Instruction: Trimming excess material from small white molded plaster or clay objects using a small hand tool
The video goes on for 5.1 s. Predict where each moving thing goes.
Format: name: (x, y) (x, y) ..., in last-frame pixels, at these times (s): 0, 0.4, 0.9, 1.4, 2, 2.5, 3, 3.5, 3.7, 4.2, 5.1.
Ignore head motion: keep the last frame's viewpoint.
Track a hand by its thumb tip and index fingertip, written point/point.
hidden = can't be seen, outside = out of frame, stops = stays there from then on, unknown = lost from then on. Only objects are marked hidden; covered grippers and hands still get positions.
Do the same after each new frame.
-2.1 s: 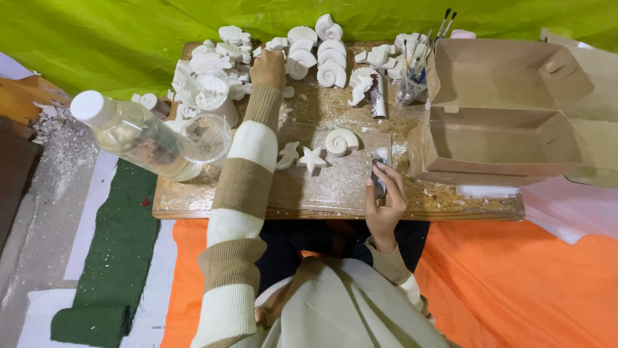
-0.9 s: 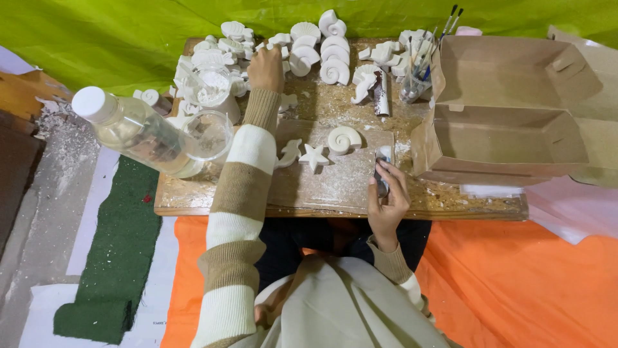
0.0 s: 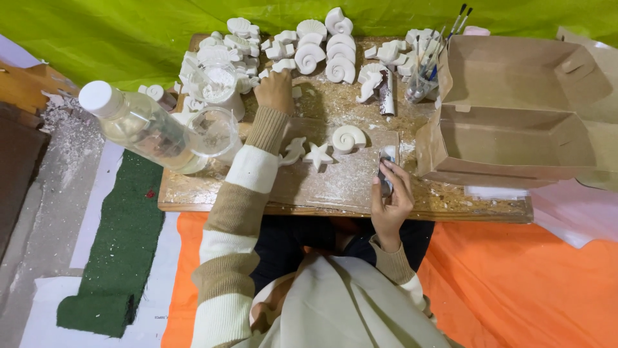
white plaster spiral shell: (349, 138) (349, 138) (349, 138) (352, 132) (338, 182) (330, 183) (327, 181) stops
rolled dark sandpaper: (386, 172) (385, 170) (385, 170) (390, 169) (394, 171) (366, 194) (358, 201) (354, 202) stops
left hand: (280, 89)/(282, 83) (280, 82)/(280, 73) (276, 84)/(277, 61) (351, 150)/(351, 117) (344, 198)/(341, 164) (339, 197)/(332, 168) (343, 199)/(332, 168) stops
right hand: (377, 176)/(380, 163) (373, 177)/(379, 164) (373, 177)/(379, 164) (378, 174)/(384, 161) (386, 181)/(395, 167) (361, 199)/(365, 183) (355, 215)/(353, 198) (349, 209)/(345, 194) (347, 212)/(343, 197) (351, 211)/(343, 194) (349, 207)/(341, 188)

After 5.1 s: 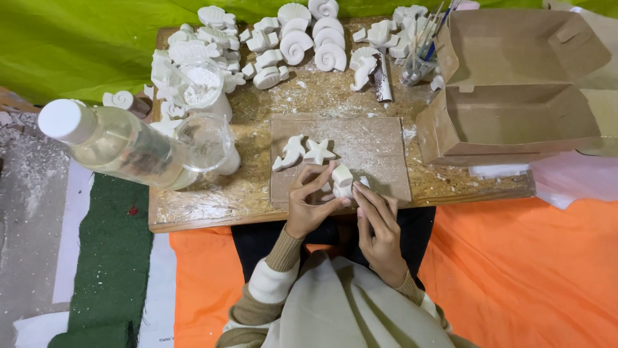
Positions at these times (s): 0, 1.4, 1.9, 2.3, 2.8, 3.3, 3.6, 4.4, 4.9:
white plaster spiral shell: (342, 182) (340, 181) (341, 182) (340, 181) (339, 181) (336, 181) (331, 182) (331, 195) (330, 198)
rolled dark sandpaper: (364, 196) (361, 199) (361, 198) (360, 198) (359, 197) (358, 201) (363, 205) (358, 223) (371, 230)
left hand: (351, 198)/(331, 162) (350, 197)/(332, 162) (350, 197)/(332, 161) (348, 195)/(330, 159) (344, 195)/(327, 160) (344, 194)/(329, 159) (332, 192)/(325, 158) (305, 189)/(339, 171) (308, 201)/(333, 171)
right hand: (360, 206)/(351, 188) (364, 210)/(351, 194) (365, 209)/(351, 194) (365, 210)/(352, 195) (361, 211)/(352, 195) (356, 216)/(348, 200) (364, 222)/(361, 204) (361, 244)/(359, 229) (377, 243)/(373, 226)

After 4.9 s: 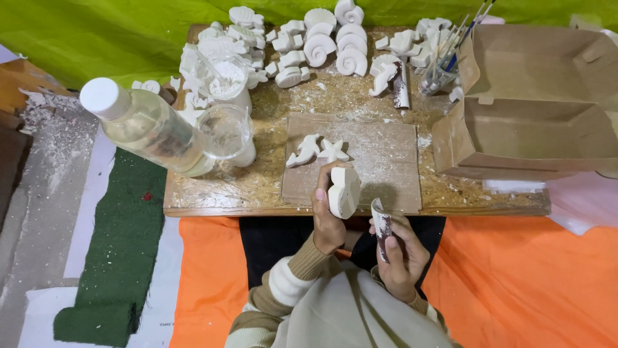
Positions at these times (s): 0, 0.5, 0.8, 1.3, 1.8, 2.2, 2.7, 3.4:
white plaster spiral shell: (344, 191) (347, 201) (354, 207) (363, 214) stops
rolled dark sandpaper: (381, 227) (383, 208) (379, 207) (382, 206) (380, 207) (379, 206) (379, 207) (382, 203)
left hand: (322, 192)/(348, 166) (326, 204)/(353, 170) (344, 216)/(359, 177) (363, 222)/(364, 185) (363, 221)/(362, 183) (364, 223)/(361, 184) (366, 224)/(363, 184) (362, 227)/(368, 183)
right hand: (387, 241)/(383, 224) (387, 218)/(384, 204) (379, 222)/(376, 211) (377, 225)/(373, 211) (373, 226)/(370, 214) (373, 225)/(370, 212) (372, 230)/(371, 213) (380, 219)/(376, 204)

